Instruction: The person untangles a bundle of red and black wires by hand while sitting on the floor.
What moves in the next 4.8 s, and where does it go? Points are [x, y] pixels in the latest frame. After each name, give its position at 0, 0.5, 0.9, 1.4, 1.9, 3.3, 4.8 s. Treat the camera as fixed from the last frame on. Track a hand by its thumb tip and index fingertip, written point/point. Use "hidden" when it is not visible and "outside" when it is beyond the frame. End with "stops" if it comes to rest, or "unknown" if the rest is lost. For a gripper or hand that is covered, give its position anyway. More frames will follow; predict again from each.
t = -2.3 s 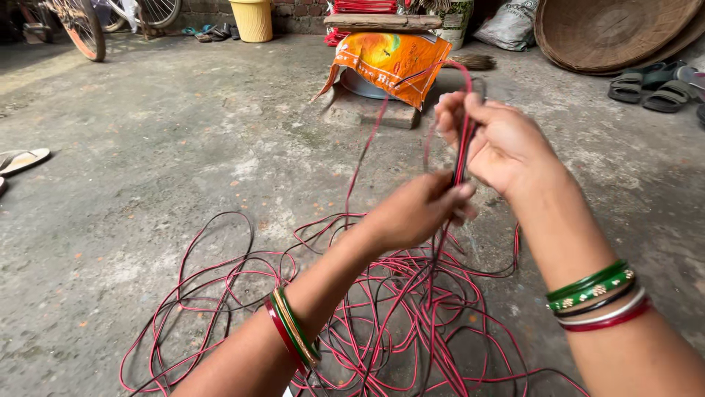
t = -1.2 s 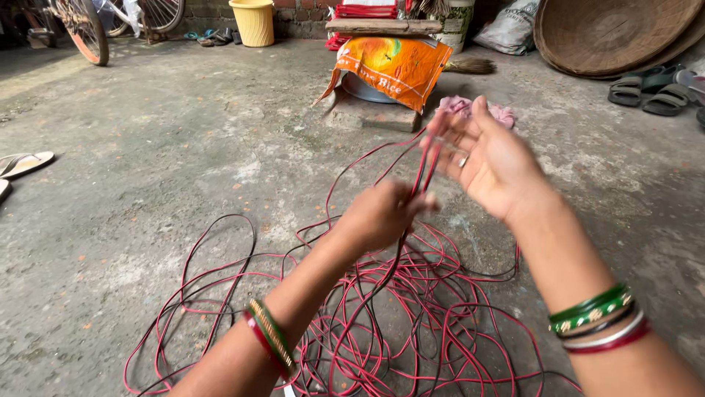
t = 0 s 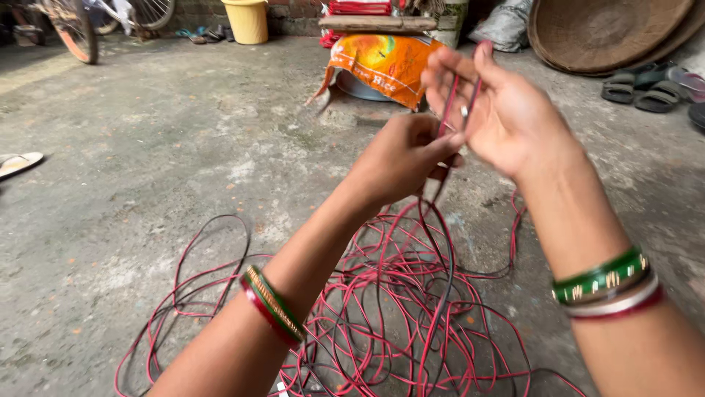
tangled red and black wires: [397, 298] [389, 297] [382, 292] [377, 284] [374, 291] [359, 279] [260, 309]
left hand: [463, 134]/[456, 149] [438, 115]/[410, 140] [387, 96]/[398, 122] [418, 121]/[413, 140] [383, 106]/[384, 123] [367, 155]/[365, 145] [143, 317]/[151, 312]
right hand: [484, 39]/[441, 52] [414, 168]/[412, 143] [413, 159]/[388, 161] [433, 96]/[403, 90] [384, 197]/[370, 215] [349, 98]/[340, 119] [37, 321]/[67, 366]

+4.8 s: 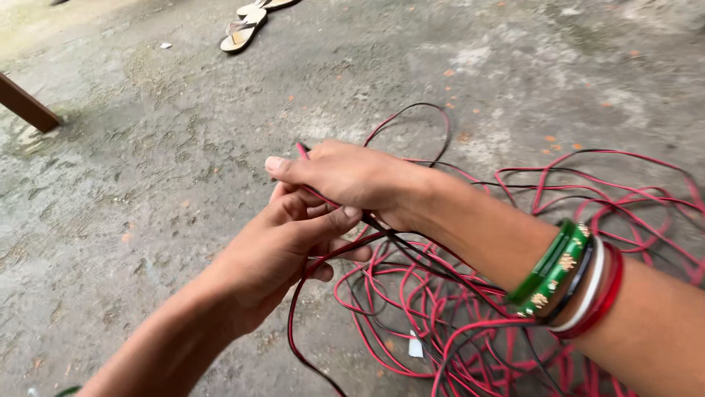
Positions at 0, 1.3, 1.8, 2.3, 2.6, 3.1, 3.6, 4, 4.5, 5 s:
tangled red and black wires: [474, 276] [397, 236] [423, 230] [409, 235] [399, 243] [417, 243] [442, 250] [456, 232] [457, 227] [467, 209]
left hand: [350, 209]/[357, 204] [267, 142]/[291, 151] [345, 255]/[364, 207] [261, 139]/[278, 141] [239, 147]/[249, 150] [304, 122]/[335, 119] [329, 171]/[353, 165] [402, 138]/[430, 142] [372, 40]/[388, 58] [422, 68]/[448, 63]
right hand: [269, 164]/[279, 218] [282, 142]/[283, 177] [285, 142]/[283, 141] [246, 136]/[231, 112] [260, 188]/[258, 188] [309, 129]/[302, 150] [325, 136]/[323, 163] [343, 82]/[352, 97] [414, 125]/[410, 151] [395, 46]/[398, 76]

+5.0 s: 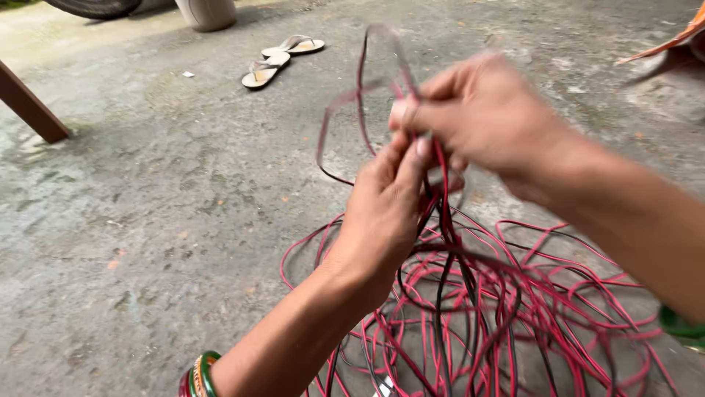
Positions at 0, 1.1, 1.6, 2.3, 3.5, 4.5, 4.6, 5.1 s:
tangled red and black wires: [457, 287] [459, 314] [455, 304] [423, 314] [381, 272] [353, 239] [363, 235] [348, 233]
left hand: [421, 140]/[447, 138] [434, 148]/[429, 147] [433, 225]/[438, 204] [396, 269]/[402, 270] [364, 116]/[365, 124] [381, 34]/[390, 46] [366, 23]/[351, 43] [327, 167]/[336, 142]
right hand: [396, 117]/[397, 143] [447, 178]/[424, 180] [429, 167]/[428, 174] [384, 234]/[384, 231] [356, 143]/[345, 122] [361, 61]/[338, 80] [348, 49]/[329, 72] outside/[337, 24]

